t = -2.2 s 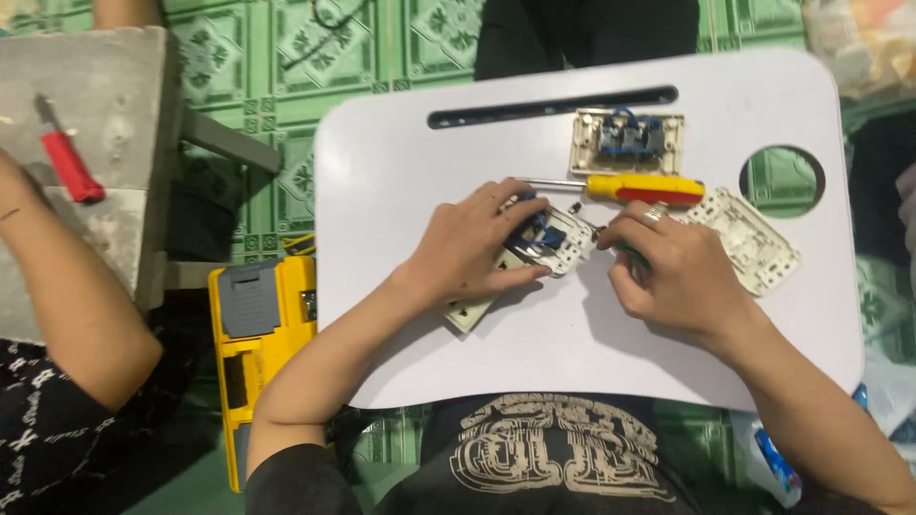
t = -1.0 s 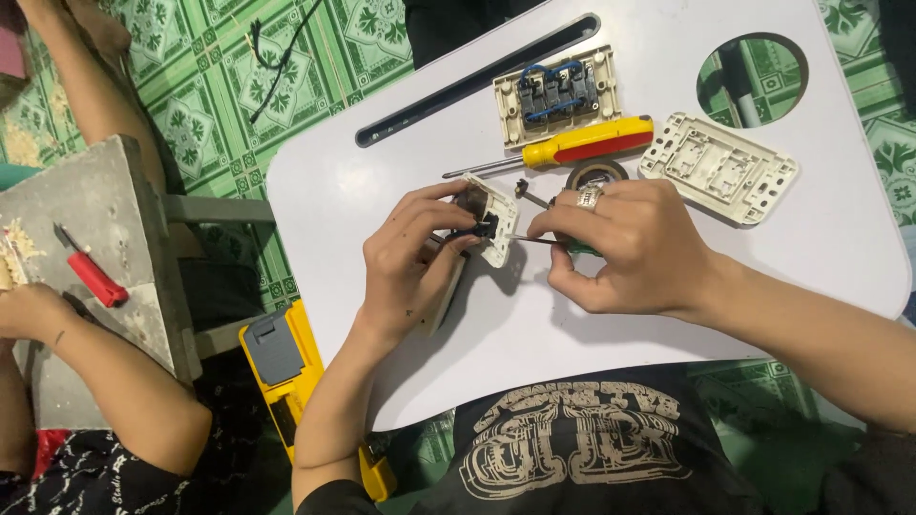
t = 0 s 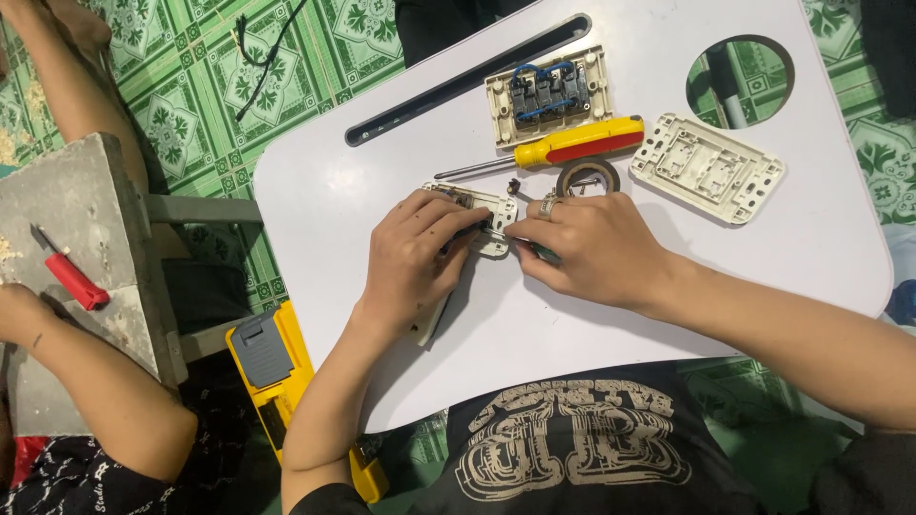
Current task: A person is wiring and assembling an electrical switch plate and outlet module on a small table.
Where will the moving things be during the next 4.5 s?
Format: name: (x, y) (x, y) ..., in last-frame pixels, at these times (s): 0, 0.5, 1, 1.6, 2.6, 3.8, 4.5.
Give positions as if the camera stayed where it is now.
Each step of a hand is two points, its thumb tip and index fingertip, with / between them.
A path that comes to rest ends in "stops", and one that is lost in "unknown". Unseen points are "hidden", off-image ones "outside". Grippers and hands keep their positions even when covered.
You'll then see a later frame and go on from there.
green-handled screwdriver: (535, 249) (531, 250) (533, 247) (523, 247) (523, 247) (515, 235) (506, 240)
white switch plate with blue wires attached to an outlet: (472, 219) (470, 221) (469, 220) (466, 220) (456, 225) (460, 221) (452, 223)
left hand: (471, 228)/(487, 214) (476, 234)/(482, 214) (474, 228)/(482, 213) (480, 229)/(484, 217) (477, 224)/(477, 226) (479, 233)/(481, 231) (462, 233)/(470, 232)
right hand: (520, 241)/(520, 238) (519, 250)/(521, 240) (516, 246)/(517, 241) (512, 239)/(514, 232) (530, 248)/(524, 249) (518, 232)/(521, 240) (511, 235)/(495, 235)

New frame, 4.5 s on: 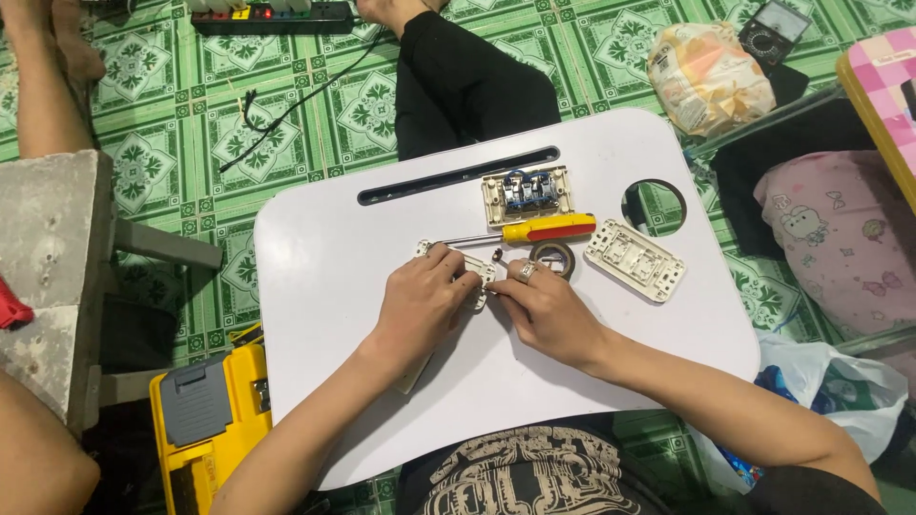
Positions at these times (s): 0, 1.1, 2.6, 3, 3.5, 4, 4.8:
green-handled screwdriver: (498, 295) (499, 301) (496, 301) (512, 311) stops
white switch plate with blue wires attached to an outlet: (458, 275) (453, 276) (450, 275) (449, 274) (439, 277) stops
left hand: (458, 287)/(467, 286) (460, 286)/(463, 294) (458, 286)/(468, 289) (455, 282)/(459, 287) (455, 316)/(472, 308) (329, 358)/(322, 392) (388, 280)/(400, 262)
right hand: (502, 291)/(489, 290) (509, 304)/(495, 297) (509, 302)/(498, 303) (506, 317)/(500, 302) stops

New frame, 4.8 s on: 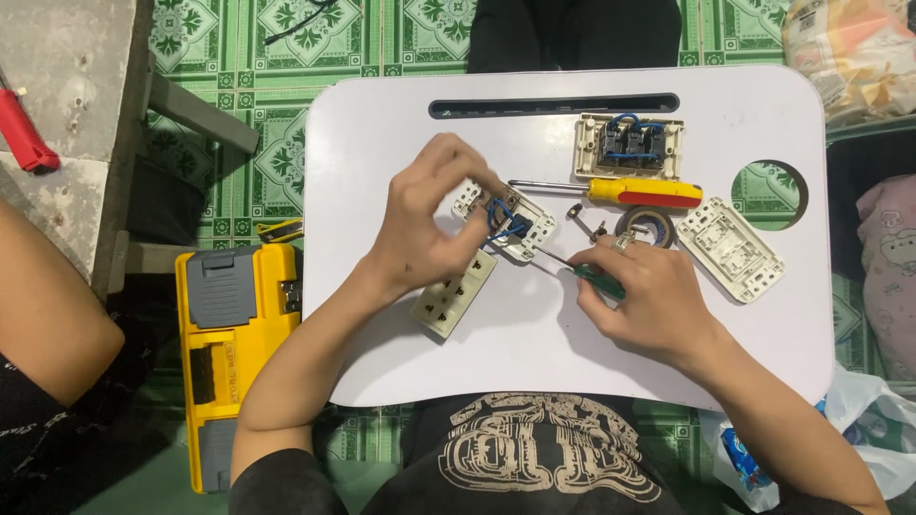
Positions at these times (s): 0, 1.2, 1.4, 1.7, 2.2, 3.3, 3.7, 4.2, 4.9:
green-handled screwdriver: (588, 275) (572, 269) (568, 273) (576, 271) (586, 262) (572, 265) (567, 267) (565, 261) (566, 255)
white switch plate with blue wires attached to an outlet: (504, 219) (510, 219) (512, 216) (509, 224) (521, 225) (498, 221) (511, 223) (513, 217) (516, 211)
left hand: (476, 213)/(499, 195) (519, 206)/(529, 156) (520, 202)/(526, 153) (509, 195)/(509, 163) (519, 218)/(528, 210) (528, 247)/(544, 229) (517, 239)/(527, 225) (517, 234)/(529, 220) (516, 231)/(525, 218)
right hand: (580, 277)/(577, 263) (567, 273)/(557, 259) (564, 277)/(555, 262) (567, 279)/(562, 259) (575, 283)/(564, 255) (559, 279)/(552, 251) (550, 263)/(548, 252) (551, 254)/(549, 248) (559, 258)/(538, 232)

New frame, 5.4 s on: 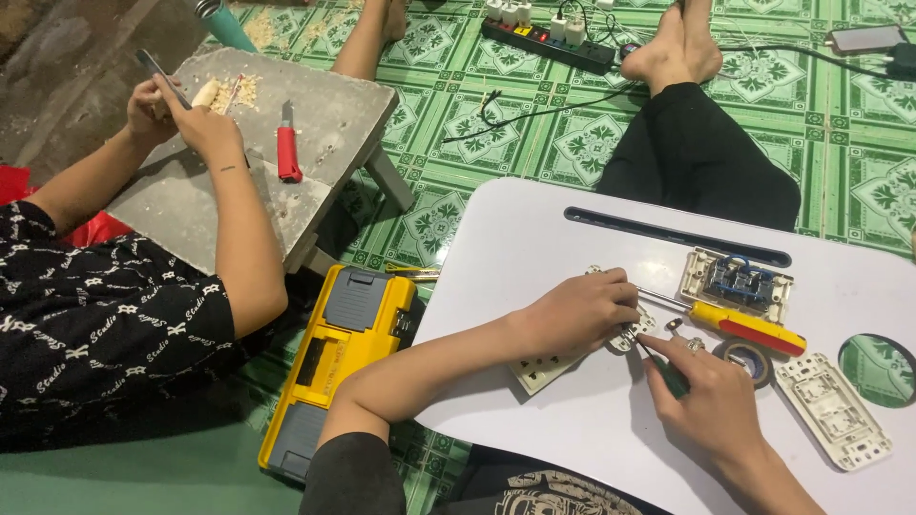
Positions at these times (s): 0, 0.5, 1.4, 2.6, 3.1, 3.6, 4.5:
right hand: (650, 367)/(640, 339) (654, 364)/(650, 354) (649, 370)/(654, 363) (655, 352)/(650, 344) (657, 342)/(649, 335) (659, 345)/(651, 342) (649, 356)/(641, 332)

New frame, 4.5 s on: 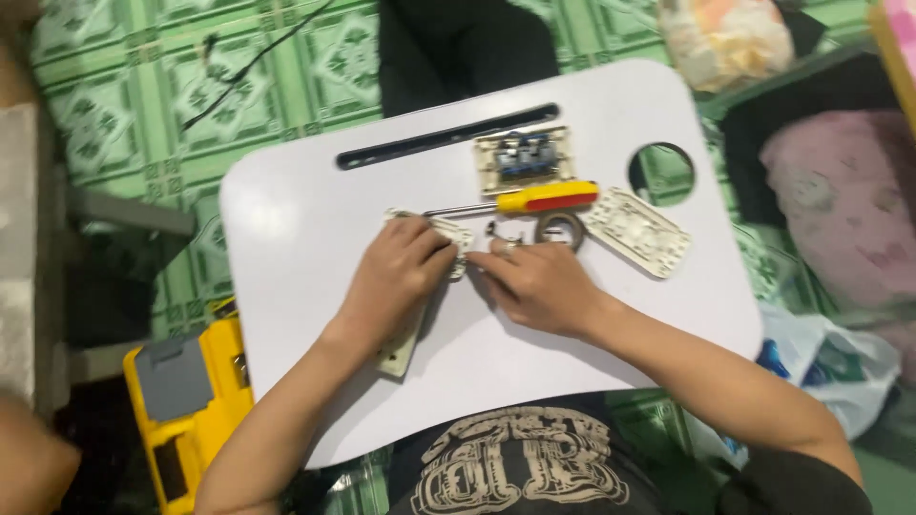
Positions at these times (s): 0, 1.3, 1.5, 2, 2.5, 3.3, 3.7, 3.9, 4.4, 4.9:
green-handled screwdriver: hidden (493, 275) (496, 278) (493, 272) (477, 257) (471, 256) (467, 255) (470, 252) stops
left hand: (453, 254)/(456, 251) (440, 253)/(446, 233) (441, 255)/(448, 237) (439, 253)/(447, 237) (438, 254)/(447, 237) (439, 251)/(435, 245) stops
right hand: (486, 279)/(468, 261) (485, 278)/(480, 262) (491, 275)/(482, 265) (497, 271)/(488, 266) (498, 259)/(488, 256) (496, 261)/(474, 253) (494, 257)/(474, 251) (490, 258)/(476, 253) stops

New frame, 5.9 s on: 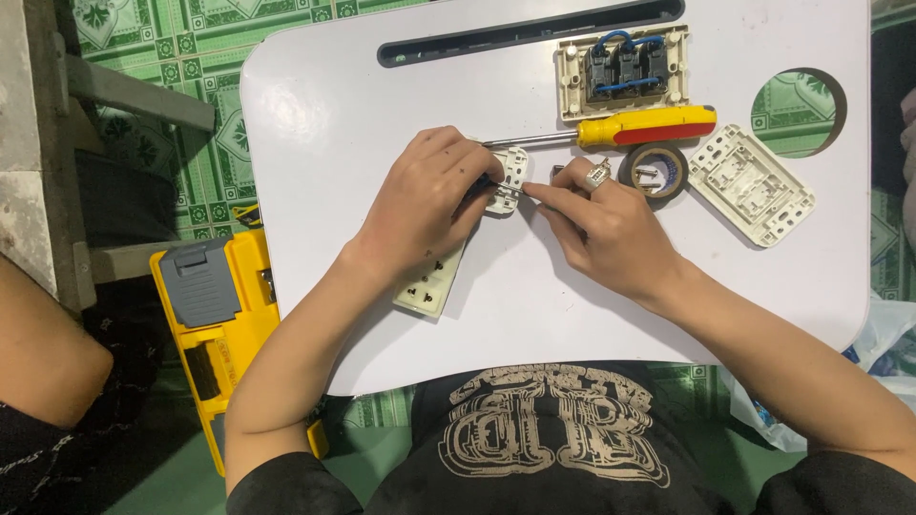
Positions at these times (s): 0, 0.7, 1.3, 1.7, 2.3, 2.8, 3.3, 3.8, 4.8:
green-handled screwdriver: (530, 196) (526, 191) (525, 189) (527, 188) (555, 194) (555, 190) (538, 195) (567, 194) (561, 205)
left hand: (496, 188)/(496, 176) (491, 189)/(495, 178) (493, 187)/(494, 181) (491, 188)/(493, 181) (487, 188)/(494, 181) (487, 181)/(494, 184) (498, 183)/(511, 185) (498, 186)/(513, 186) (489, 195)/(499, 177)

